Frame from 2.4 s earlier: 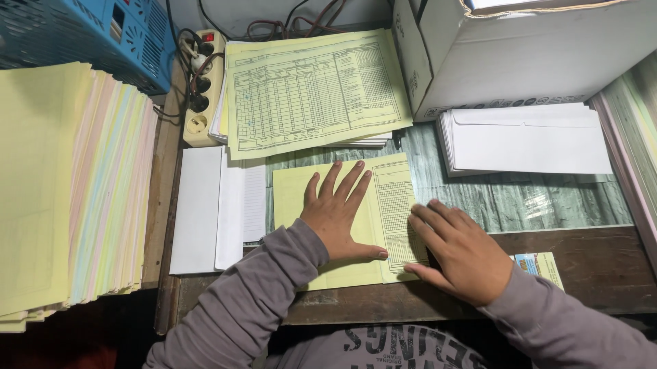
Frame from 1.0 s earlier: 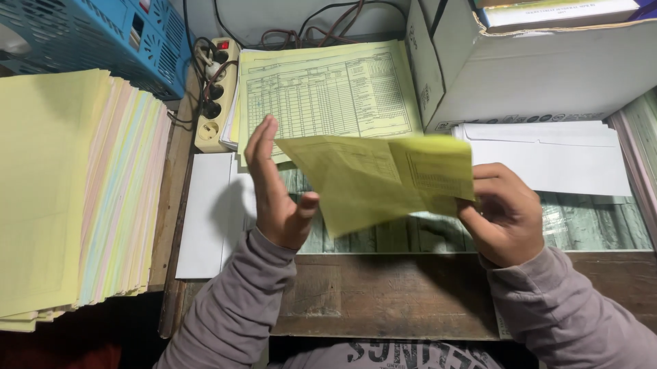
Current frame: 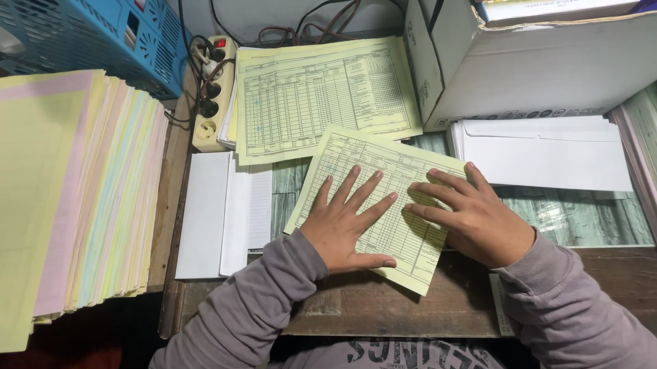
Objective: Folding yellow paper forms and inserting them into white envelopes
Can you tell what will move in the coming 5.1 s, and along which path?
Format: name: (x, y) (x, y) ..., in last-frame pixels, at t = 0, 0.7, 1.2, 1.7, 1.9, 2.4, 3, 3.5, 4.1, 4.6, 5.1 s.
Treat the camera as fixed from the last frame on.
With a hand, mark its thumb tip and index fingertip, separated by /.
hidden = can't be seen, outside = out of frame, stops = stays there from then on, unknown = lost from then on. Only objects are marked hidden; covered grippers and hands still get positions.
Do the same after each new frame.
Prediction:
yellow printed paper form: (378, 208) (379, 237) (370, 232) (371, 233) (371, 233) (369, 232) (371, 229) (369, 226) (382, 221) (374, 240) (371, 238)
left hand: (393, 267)/(395, 192) (383, 267)/(382, 220) (372, 227)/(372, 175) (381, 288)/(376, 188) (382, 296)/(376, 190) (381, 297)/(377, 188) (380, 293)/(381, 182) (380, 292)/(387, 184) (290, 216)/(316, 201) (350, 204)/(323, 159) (347, 184)/(322, 171)
right hand: (453, 225)/(409, 207) (416, 230)/(400, 195) (400, 253)/(391, 218) (398, 225)/(398, 182) (400, 260)/(394, 190) (411, 300)/(388, 193) (413, 228)/(426, 165) (414, 222)/(422, 166) (429, 222)/(434, 219) (412, 236)/(402, 234) (397, 253)/(387, 204)

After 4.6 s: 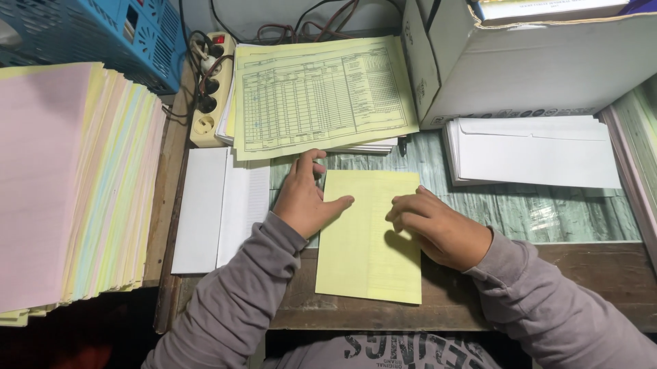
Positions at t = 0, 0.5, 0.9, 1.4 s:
yellow printed paper form: (371, 236) (368, 234) (368, 235) (389, 235)
left hand: (347, 200)/(321, 155) (345, 180)/(320, 167) (332, 193)/(323, 225) (352, 220)/(370, 216)
right hand: (408, 232)/(398, 231) (393, 249)/(384, 201) (399, 249)/(386, 203) (407, 253)/(388, 206)

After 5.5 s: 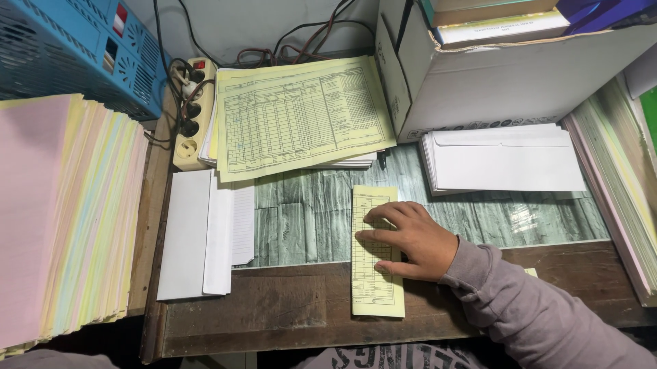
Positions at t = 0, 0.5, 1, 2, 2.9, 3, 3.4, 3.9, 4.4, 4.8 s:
yellow printed paper form: (377, 250) (377, 251) (375, 247) (371, 240) (372, 235) (372, 235) (370, 235) (367, 303) stops
white envelope: (505, 159) (505, 159) (505, 159) (505, 159) (502, 156) (501, 157) (488, 161) (354, 227) (354, 197) (354, 237)
right hand: (377, 264)/(360, 236) (377, 265)/(360, 238) (376, 260)/(364, 234) (446, 202)/(438, 177) (500, 191)/(491, 174) (498, 195)/(489, 178) (508, 178)/(503, 163) (372, 268)/(356, 259) (390, 226)/(399, 173) (380, 230)/(378, 194)

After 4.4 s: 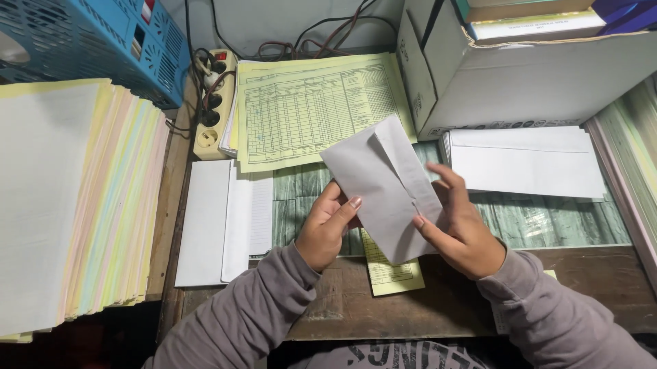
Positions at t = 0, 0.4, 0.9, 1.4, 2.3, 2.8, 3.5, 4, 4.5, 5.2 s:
yellow printed paper form: (390, 256) (390, 256) (390, 256) (390, 256) (390, 256) (406, 237) (421, 232) (423, 227) (431, 233) (477, 180)
white envelope: (383, 189) (380, 229) (378, 217) (379, 221) (388, 213) (338, 186) (351, 190) (353, 190) (355, 190) (353, 184)
left hand: (356, 197)/(364, 176) (371, 207)/(362, 186) (362, 211)/(346, 186) (359, 209)/(352, 176) (368, 240)/(351, 156) (336, 208)/(317, 144) (347, 208)/(324, 147) (349, 207)/(323, 147) (351, 207)/(324, 146) (359, 202)/(315, 145)
right hand: (416, 220)/(427, 168) (404, 224)/(402, 188) (390, 239)/(389, 209) (399, 223)/(396, 196) (388, 220)/(396, 206) (403, 236)/(380, 223) (398, 242)/(404, 221) (395, 238)/(392, 196) (413, 250)/(411, 178) (484, 180)/(478, 146)

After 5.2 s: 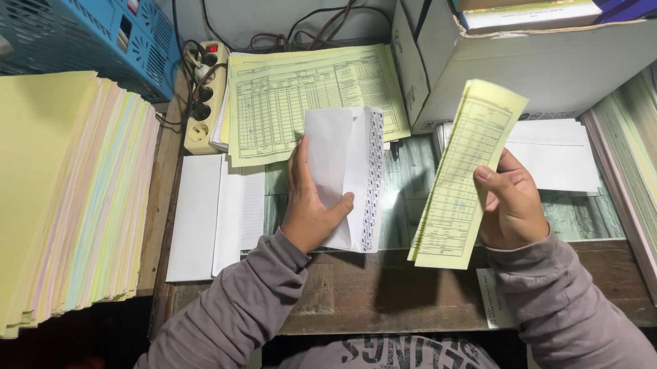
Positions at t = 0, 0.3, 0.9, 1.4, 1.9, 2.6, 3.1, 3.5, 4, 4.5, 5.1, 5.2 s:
yellow printed paper form: (467, 174) (467, 167) (427, 180) (411, 187) (405, 184) (406, 184) (409, 183) (398, 191) (398, 191) (402, 198) stops
white envelope: (342, 178) (353, 182) (351, 181) (349, 181) (347, 182) (346, 181) (347, 180) (345, 181) (348, 182) (354, 185) stops
left hand: (349, 197)/(304, 139) (357, 204)/(315, 139) (363, 206)/(314, 136) (361, 208)/(314, 137) (359, 206)/(313, 138) (356, 204)/(312, 139) (357, 203)/(312, 139) (358, 204)/(312, 139) (361, 208)/(316, 138) (369, 217)/(325, 141) stops
right hand: (474, 174)/(469, 140) (476, 176)/(465, 148) (436, 182)/(496, 130) (416, 195)/(420, 155) (402, 218)/(419, 150) (403, 219)/(421, 152) (404, 219)/(425, 151) (398, 231)/(408, 161) (401, 219)/(406, 164) stops

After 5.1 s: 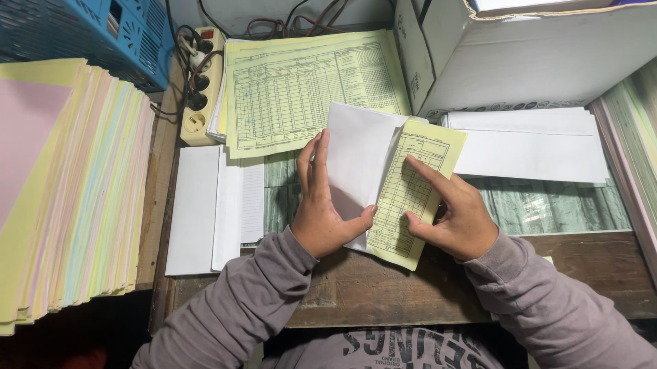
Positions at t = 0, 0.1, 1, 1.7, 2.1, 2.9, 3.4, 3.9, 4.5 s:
white envelope: (357, 178) (357, 178) (358, 178) (362, 189) (363, 191) (382, 199) (376, 195) (365, 190) (272, 217)
left hand: (372, 211)/(326, 131) (373, 211)/(326, 131) (375, 212)/(328, 133) (347, 181)/(344, 156) (341, 175)/(349, 160) (373, 196)/(374, 172) (373, 190)/(361, 171) (382, 217)/(322, 138) (286, 258)/(270, 201)
right hand: (405, 214)/(407, 154) (405, 214)/(407, 154) (405, 216)/(406, 156) (410, 199)/(423, 139) (420, 194)/(434, 143) (406, 201)/(403, 179) (435, 175)/(437, 159) (416, 206)/(373, 189) (414, 221)/(371, 184)

